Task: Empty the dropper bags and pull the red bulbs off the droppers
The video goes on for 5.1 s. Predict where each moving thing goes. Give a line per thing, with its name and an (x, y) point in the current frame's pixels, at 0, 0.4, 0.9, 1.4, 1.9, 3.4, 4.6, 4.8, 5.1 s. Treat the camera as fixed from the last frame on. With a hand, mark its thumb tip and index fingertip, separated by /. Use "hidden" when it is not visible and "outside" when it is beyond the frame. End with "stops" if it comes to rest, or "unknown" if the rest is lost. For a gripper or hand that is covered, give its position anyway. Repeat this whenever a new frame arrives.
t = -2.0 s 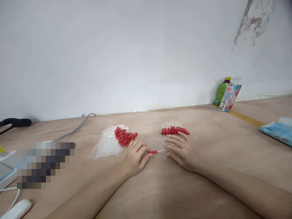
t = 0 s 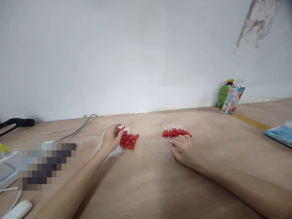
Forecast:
red rubber bulb: hidden hidden hidden (177, 130) (167, 149) (179, 146) (194, 138) (193, 141) (193, 141)
clear dropper tube: hidden hidden hidden hidden (155, 151) (142, 142) hidden hidden hidden
left hand: (123, 131)/(123, 126) (132, 137)/(129, 138) (131, 140)/(130, 141) (145, 151)/(142, 154) (149, 154)/(153, 144) (137, 149)/(143, 141) (149, 155)/(150, 151) stops
right hand: (172, 144)/(168, 144) (167, 149)/(166, 148) (166, 148)/(167, 144) (174, 130)/(174, 131) (174, 148)/(168, 146) (177, 147)/(173, 142) (192, 136)/(191, 140) (195, 133)/(194, 138) (183, 132)/(183, 131)

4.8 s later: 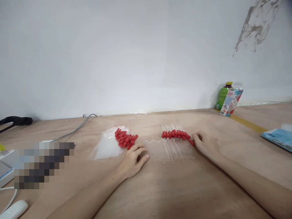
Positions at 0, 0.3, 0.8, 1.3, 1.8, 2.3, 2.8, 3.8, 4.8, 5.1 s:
red rubber bulb: hidden (184, 131) (177, 128) (166, 156) (162, 159) (167, 157) (172, 156) (194, 141) hidden hidden
clear dropper tube: hidden hidden (170, 127) (155, 155) (156, 158) (156, 160) (151, 154) (143, 148) hidden hidden
red rubber bulb: hidden hidden hidden hidden hidden hidden hidden hidden (181, 123) (172, 138)
clear dropper tube: hidden hidden hidden hidden hidden hidden hidden hidden (174, 120) (163, 135)
left hand: (147, 156)/(149, 151) (147, 155)/(149, 151) (148, 156)/(149, 150) (149, 156)/(154, 148) (154, 160)/(156, 157) (153, 161)/(156, 161) (145, 156)/(148, 153) (145, 154)/(148, 148) (143, 152)/(147, 147) (144, 152)/(148, 140)
right hand: (194, 134)/(193, 139) (182, 133)/(182, 132) (177, 129)/(175, 129) (172, 157)/(166, 153) (160, 161)/(158, 155) (163, 160)/(160, 160) (174, 154)/(171, 153) (194, 134)/(195, 140) (182, 124)/(179, 123) (178, 140)/(173, 136)

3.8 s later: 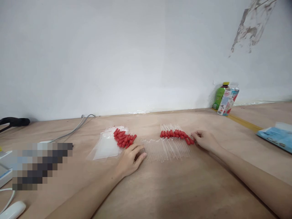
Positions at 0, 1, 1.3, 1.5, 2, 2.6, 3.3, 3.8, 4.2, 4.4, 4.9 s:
red rubber bulb: hidden (179, 123) (171, 137) (162, 157) (160, 161) (164, 164) (195, 135) (193, 140) hidden hidden hidden
clear dropper tube: hidden (172, 120) (162, 134) (152, 156) (155, 160) (156, 163) (138, 145) (140, 149) hidden hidden hidden
red rubber bulb: hidden hidden hidden hidden hidden hidden hidden hidden hidden (179, 133) (175, 128)
left hand: (144, 154)/(146, 148) (142, 152)/(146, 147) (143, 152)/(147, 140) (149, 158)/(153, 151) (154, 163)/(157, 159) (148, 163)/(153, 160) (133, 148)/(138, 142) (140, 148)/(141, 147) (136, 150)/(141, 142) stops
right hand: (192, 133)/(193, 140) (180, 124)/(178, 123) (176, 140)/(171, 136) (172, 157)/(163, 155) (160, 161)/(157, 158) (168, 161)/(163, 159) (193, 136)/(194, 136) (192, 135)/(193, 141) (186, 132)/(187, 133) (172, 135)/(173, 131) (175, 129)/(173, 128)

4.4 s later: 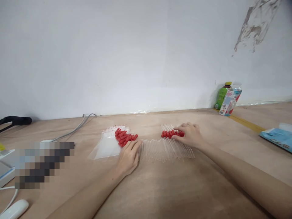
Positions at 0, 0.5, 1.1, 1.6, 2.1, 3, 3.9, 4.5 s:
red rubber bulb: (180, 133) (177, 128) (162, 157) hidden hidden (197, 134) (195, 140) hidden
clear dropper tube: hidden (169, 126) (154, 156) (157, 161) (157, 162) (138, 144) hidden hidden
left hand: (135, 151)/(143, 142) (137, 151)/(143, 142) (153, 159)/(156, 155) (156, 163)/(159, 161) (154, 163)/(158, 164) (132, 147)/(139, 139) (137, 149)/(142, 145) (139, 150)/(143, 145)
right hand: (174, 135)/(174, 131) (177, 130)/(175, 128) (169, 160)/(164, 156) (161, 163)/(159, 162) (165, 164)/(159, 161) (196, 134)/(198, 136) (190, 133)/(190, 133) (182, 131)/(181, 133)

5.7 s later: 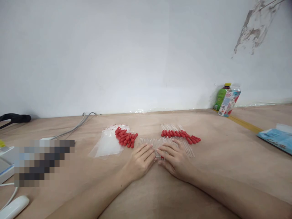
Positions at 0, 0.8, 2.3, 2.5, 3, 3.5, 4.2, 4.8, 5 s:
red rubber bulb: (161, 158) hidden (198, 135) (197, 137) hidden hidden hidden hidden hidden
clear dropper tube: (156, 158) (157, 162) (139, 145) hidden hidden hidden hidden hidden hidden
red rubber bulb: hidden hidden hidden hidden (184, 132) (169, 147) (159, 159) (170, 155) (188, 141)
clear dropper tube: hidden hidden hidden hidden (179, 128) (157, 146) (155, 158) (152, 154) (139, 141)
left hand: (155, 158)/(157, 155) (154, 163)/(158, 163) (139, 147)/(141, 144) (140, 148)/(141, 146) (141, 149)/(142, 148) (144, 151)/(150, 141) (155, 160)/(158, 158) (146, 154)/(150, 153) (137, 144)/(140, 141)
right hand: (161, 160)/(157, 152) (165, 162)/(159, 161) (196, 132)/(196, 136) (195, 131)/(195, 134) (181, 130)/(186, 134) (173, 147)/(171, 147) (160, 159)/(157, 158) (171, 155)/(168, 155) (186, 135)/(182, 133)

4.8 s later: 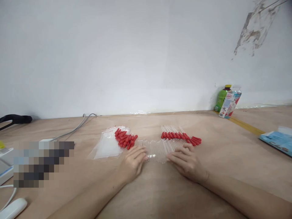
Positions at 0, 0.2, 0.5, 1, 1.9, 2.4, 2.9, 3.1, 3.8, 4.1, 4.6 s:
red rubber bulb: (169, 158) (187, 144) (205, 130) (196, 136) stops
clear dropper tube: (151, 156) (139, 144) (137, 144) (138, 150) hidden hidden hidden hidden hidden hidden hidden
red rubber bulb: hidden hidden hidden hidden (184, 134) (165, 151) (161, 159) (160, 162) (174, 153) (180, 149) (200, 129)
clear dropper tube: hidden hidden hidden hidden (178, 130) (153, 149) (154, 159) (156, 161) (157, 164) (143, 148) (135, 144)
left hand: (146, 157)/(149, 155) (136, 146)/(140, 143) (135, 146)/(140, 140) (141, 150)/(141, 144) (139, 148)/(142, 145) (145, 153)/(149, 143) (153, 160)/(154, 158) (155, 162)/(158, 160) (155, 166)/(158, 165) (139, 151)/(142, 150) (132, 145)/(136, 141)
right hand: (171, 158)/(167, 157) (186, 137)/(182, 135) (199, 129)/(200, 127) (195, 132)/(195, 136) (183, 134)/(183, 134) (170, 151)/(166, 149) (162, 166)/(158, 155) (160, 164)/(157, 160) (168, 168)/(162, 166) (182, 149)/(177, 147) (200, 131)/(199, 129)

